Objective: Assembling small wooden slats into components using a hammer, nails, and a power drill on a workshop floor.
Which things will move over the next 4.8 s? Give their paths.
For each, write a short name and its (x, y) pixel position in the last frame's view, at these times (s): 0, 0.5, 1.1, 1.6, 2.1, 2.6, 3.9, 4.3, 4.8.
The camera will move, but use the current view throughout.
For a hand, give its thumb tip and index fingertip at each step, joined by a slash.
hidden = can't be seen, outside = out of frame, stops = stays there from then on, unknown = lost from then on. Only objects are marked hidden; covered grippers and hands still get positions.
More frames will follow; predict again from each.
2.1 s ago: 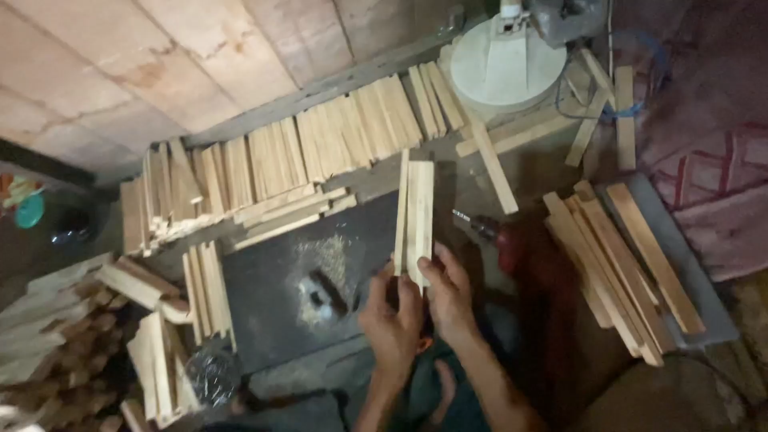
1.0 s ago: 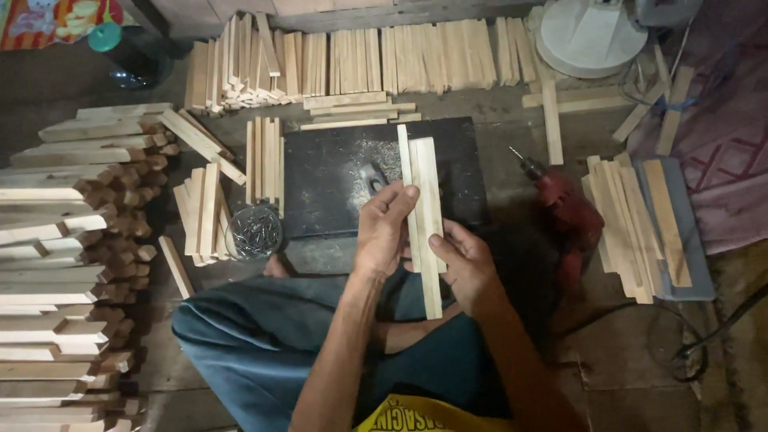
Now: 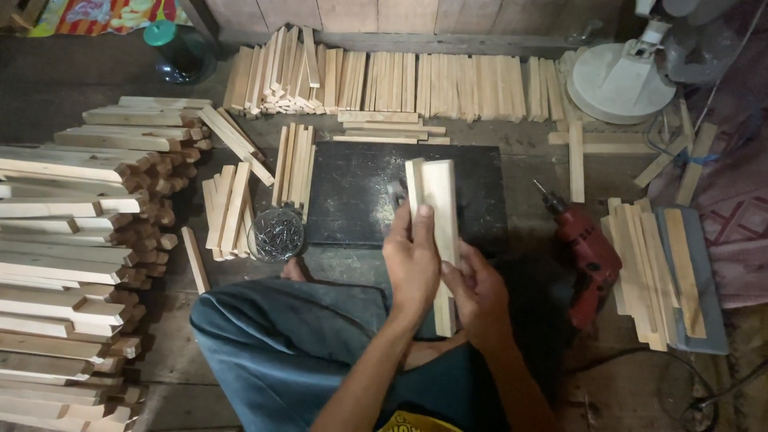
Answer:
bundle of pale wooden slats: (437, 240) (432, 243) (428, 242) (428, 246) (426, 245) (423, 260) (395, 321) (397, 317) (383, 243)
left hand: (427, 207)/(421, 196) (425, 205)/(419, 201) (425, 203)/(419, 196) (429, 206)/(423, 206) (427, 204)/(423, 203) (410, 219)/(425, 229) (396, 286)/(412, 299) (402, 282)/(417, 287) (394, 211)/(386, 219)
right hand: (444, 268)/(448, 245) (424, 259)/(420, 243) (425, 260)/(421, 244) (423, 266)/(425, 248) (425, 267)/(427, 245) (422, 269)/(428, 264) (406, 268)/(397, 260) (410, 263)/(398, 262) (599, 271)/(628, 282)

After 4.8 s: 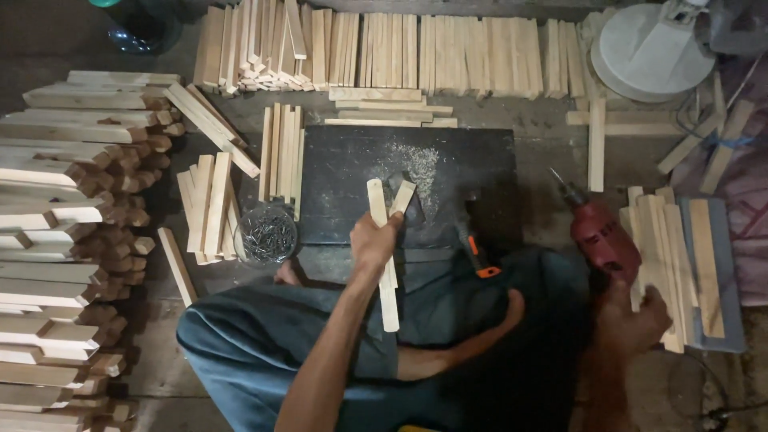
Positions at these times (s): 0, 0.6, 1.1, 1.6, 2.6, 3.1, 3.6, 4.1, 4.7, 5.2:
red power drill: (604, 241) (613, 243) (509, 216) (471, 211) (444, 188) (442, 179) (437, 184) (476, 191) (616, 251) (603, 256)
right hand: (624, 280)/(653, 290) (650, 272)/(619, 262) (527, 235)/(527, 158) (483, 224)/(488, 151) (448, 209)/(447, 143) (450, 203)/(457, 137) (437, 203)/(448, 150) (488, 205)/(499, 130) (656, 281)/(617, 271) (636, 289)/(613, 309)

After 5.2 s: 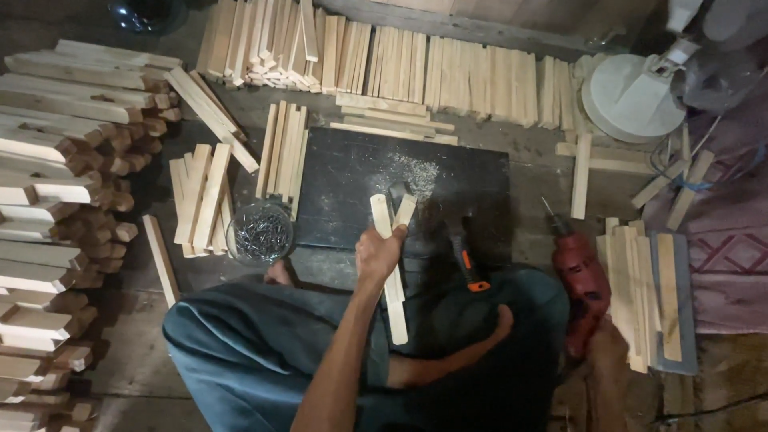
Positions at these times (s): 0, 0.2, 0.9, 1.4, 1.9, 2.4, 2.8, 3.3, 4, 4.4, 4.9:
bundle of pale wooden slats: (389, 263) (391, 265) (387, 253) (389, 256) (393, 264) (391, 264) (391, 262) (389, 266) (390, 267) (383, 270) (367, 258)
hammer with black and orange handle: (466, 256) (466, 256) (466, 256) (466, 256) (466, 256) (466, 256) (466, 256) (466, 253) (445, 239) (433, 242) (454, 272)
left hand: (401, 226)/(385, 231) (402, 227)/(387, 235) (403, 230)/(386, 234) (405, 230)/(385, 234) (406, 228)/(387, 232) (405, 226)/(388, 230) (410, 227)/(389, 233) (402, 231)/(385, 241) (404, 231)/(389, 240) (389, 259)/(393, 278) (371, 271)/(375, 243)
right hand: (610, 312)/(588, 329) (531, 269)/(542, 255) (250, 253)/(250, 248) (262, 253)/(250, 241) (421, 198)/(429, 197) (414, 193)/(422, 195) (404, 211)/(410, 203) (455, 248)/(470, 236) (439, 231)/(434, 232) (428, 238)/(432, 236) (443, 270)/(445, 262)

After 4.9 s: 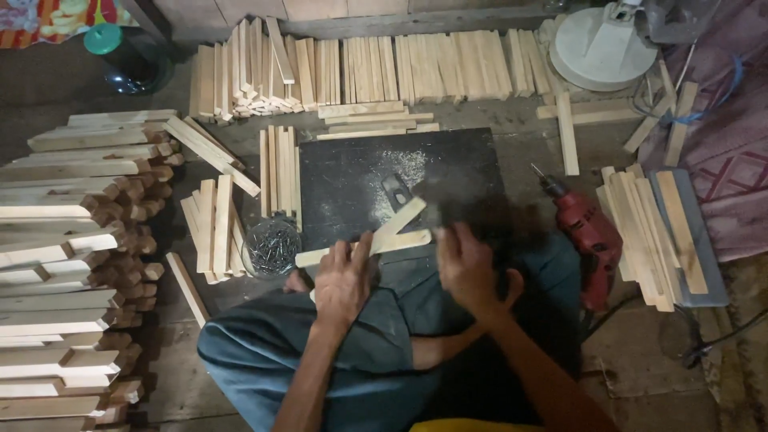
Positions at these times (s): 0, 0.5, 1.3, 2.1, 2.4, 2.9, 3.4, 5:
bundle of pale wooden slats: (366, 247) (365, 248) (363, 249) (363, 250) (363, 250) (355, 215) (356, 218) outside
hammer with black and orange handle: (446, 242) (421, 243) (429, 230) (442, 238) (454, 254) (427, 244) (385, 212) hidden
left hand: (372, 259)/(370, 232) (360, 253)/(354, 242) (359, 258)/(352, 245) (363, 257)/(353, 246) (367, 260)/(353, 248) (359, 234)/(344, 226) (362, 221)/(327, 234) outside
right hand: (437, 243)/(438, 236) (412, 252)/(415, 253) (431, 218)/(428, 249) (426, 251)/(429, 248) (429, 251)/(441, 246) (426, 238)/(416, 257) (366, 215)/(383, 224) unknown

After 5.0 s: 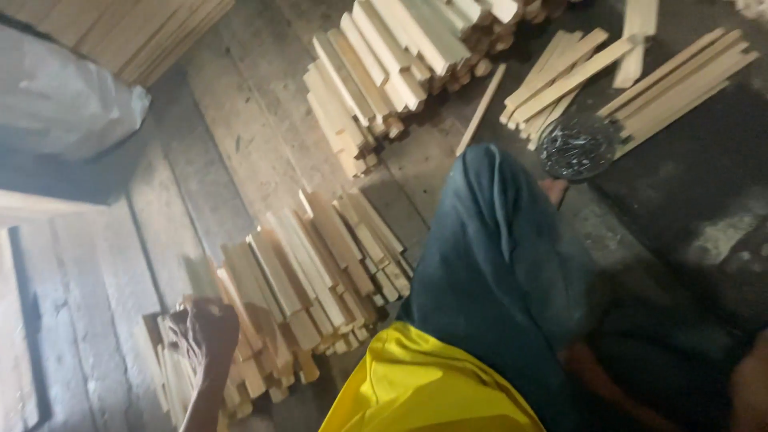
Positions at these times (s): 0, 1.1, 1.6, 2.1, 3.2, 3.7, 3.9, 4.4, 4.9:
joined wooden slat piece: hidden (333, 115) (333, 115) (333, 118) (419, 106) outside outside outside outside
left hand: (237, 272)/(239, 261) (351, 152)/(350, 160) (374, 160)/(347, 148) (352, 158)/(352, 162) (436, 207)/(430, 193) (741, 418)/(756, 403) outside outside outside

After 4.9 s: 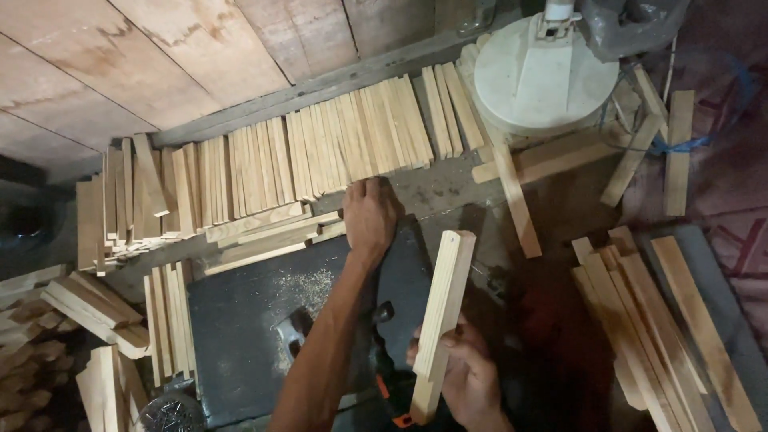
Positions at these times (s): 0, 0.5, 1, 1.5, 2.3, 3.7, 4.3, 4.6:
joined wooden slat piece: (443, 324) (441, 326) (453, 324) (466, 318) (472, 314) outside outside outside
thin wooden slat: (436, 113) (436, 113) (436, 113) (436, 113) (439, 105) outside outside outside
left hand: (387, 196)/(383, 183) (403, 184)/(400, 171) (431, 182)/(434, 168) (463, 146)/(445, 130) (472, 148)/(469, 126) outside outside outside
right hand: (446, 338)/(434, 305) (445, 339)/(429, 314) (458, 341)/(443, 317) (467, 342)/(460, 311) (469, 340)/(452, 310) outside outside outside

